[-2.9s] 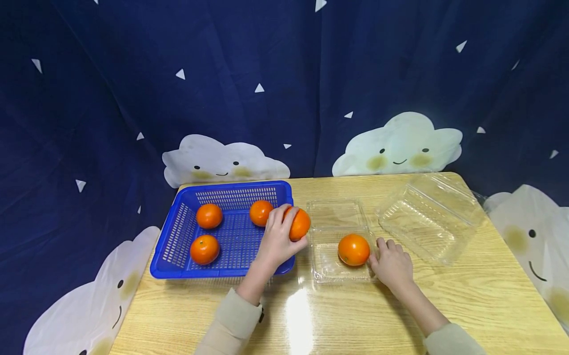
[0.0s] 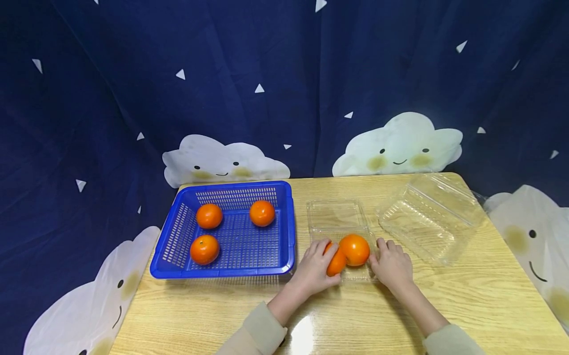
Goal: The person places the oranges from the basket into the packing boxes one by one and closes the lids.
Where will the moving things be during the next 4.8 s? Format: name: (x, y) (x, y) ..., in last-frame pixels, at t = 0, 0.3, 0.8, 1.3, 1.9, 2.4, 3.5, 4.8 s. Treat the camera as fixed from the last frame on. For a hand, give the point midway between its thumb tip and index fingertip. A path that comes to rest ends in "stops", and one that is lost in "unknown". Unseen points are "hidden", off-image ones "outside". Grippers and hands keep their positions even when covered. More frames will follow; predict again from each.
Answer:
left hand: (340, 259) (341, 261) (342, 261) (342, 260) (343, 261) (343, 260) (330, 220) (318, 213)

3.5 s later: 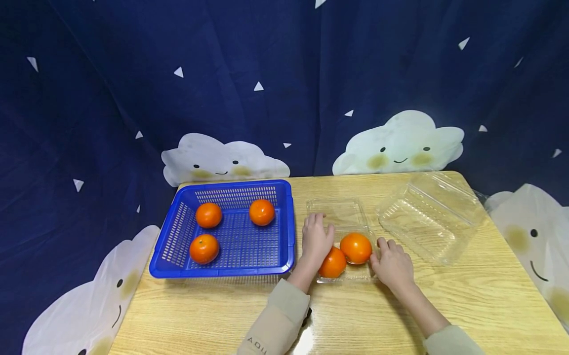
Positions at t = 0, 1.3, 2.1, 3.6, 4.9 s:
left hand: (330, 219) (318, 212) (317, 213) (319, 202) (321, 191)

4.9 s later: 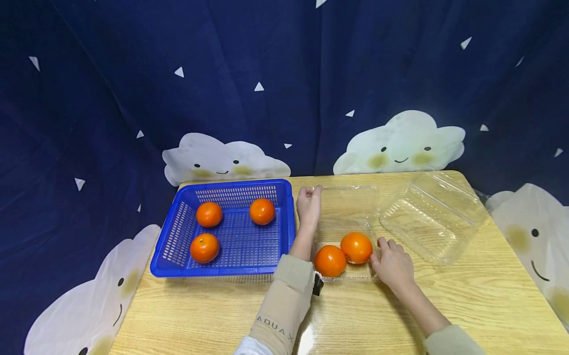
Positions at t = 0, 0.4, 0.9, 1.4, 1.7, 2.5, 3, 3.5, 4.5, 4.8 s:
clear plastic clamshell box: (342, 240) (342, 240) (343, 242) (343, 244) (343, 246) (344, 249) stops
left hand: (321, 190) (320, 193) (321, 198) (324, 203) (327, 206) (330, 219) (330, 226) (331, 230) (332, 237) (332, 240)
right hand: (378, 247) (378, 248) (378, 248) (378, 248) (378, 248) (378, 249) (378, 249) (378, 248) (387, 234) (382, 239)

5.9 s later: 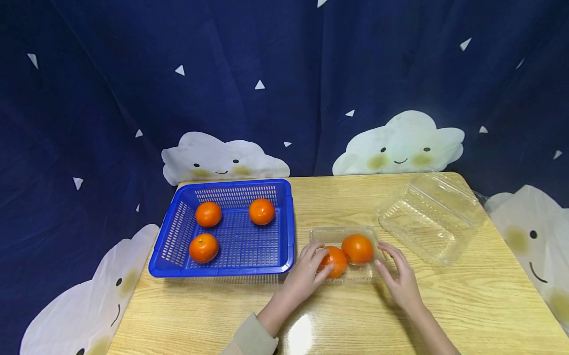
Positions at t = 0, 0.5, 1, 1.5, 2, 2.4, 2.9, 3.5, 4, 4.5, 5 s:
left hand: (333, 259) (333, 264) (333, 267) (328, 264) (324, 264) (315, 262) (320, 278) stops
right hand: (380, 254) (379, 259) (378, 263) (385, 263) (387, 261) (387, 267) (381, 275) stops

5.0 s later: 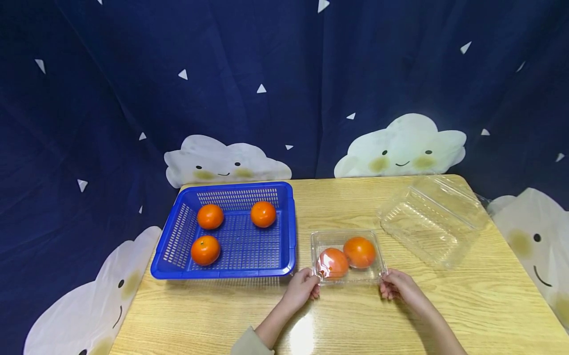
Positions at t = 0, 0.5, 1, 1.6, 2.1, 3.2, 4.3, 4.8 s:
orange: (333, 264) (333, 264) (333, 264) (334, 263) (333, 260) (331, 242) (328, 222) (327, 216)
orange: (359, 252) (359, 252) (359, 252) (358, 252) (358, 250) (355, 233) (351, 213) (350, 209)
clear plastic clamshell box: (347, 257) (347, 257) (347, 257) (346, 256) (346, 254) (343, 237) (339, 216) (339, 212)
left hand: (321, 280) (317, 266) (326, 267) (334, 267) (334, 264) (333, 245) (333, 222) (333, 215)
right hand: (382, 278) (386, 266) (376, 267) (368, 269) (367, 266) (363, 248) (358, 226) (356, 220)

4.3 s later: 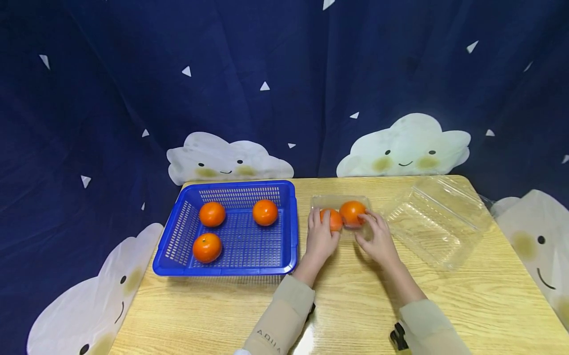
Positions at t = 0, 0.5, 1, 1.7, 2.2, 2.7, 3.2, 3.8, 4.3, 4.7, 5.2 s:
orange: (330, 221) (329, 215) (329, 209) (328, 204) (328, 201) stops
orange: (353, 213) (352, 208) (351, 205) (350, 199) (349, 197) stops
clear plastic clamshell box: (341, 216) (341, 211) (340, 207) (339, 201) (338, 198) stops
left hand: (335, 222) (335, 214) (334, 208) (334, 202) (334, 200) (333, 198) (334, 198) (334, 198) (340, 200) (351, 206) (364, 212)
right hand: (360, 226) (358, 219) (356, 214) (355, 208) (355, 205) (354, 202) (355, 201) (355, 203) (368, 208) (391, 212) (426, 219)

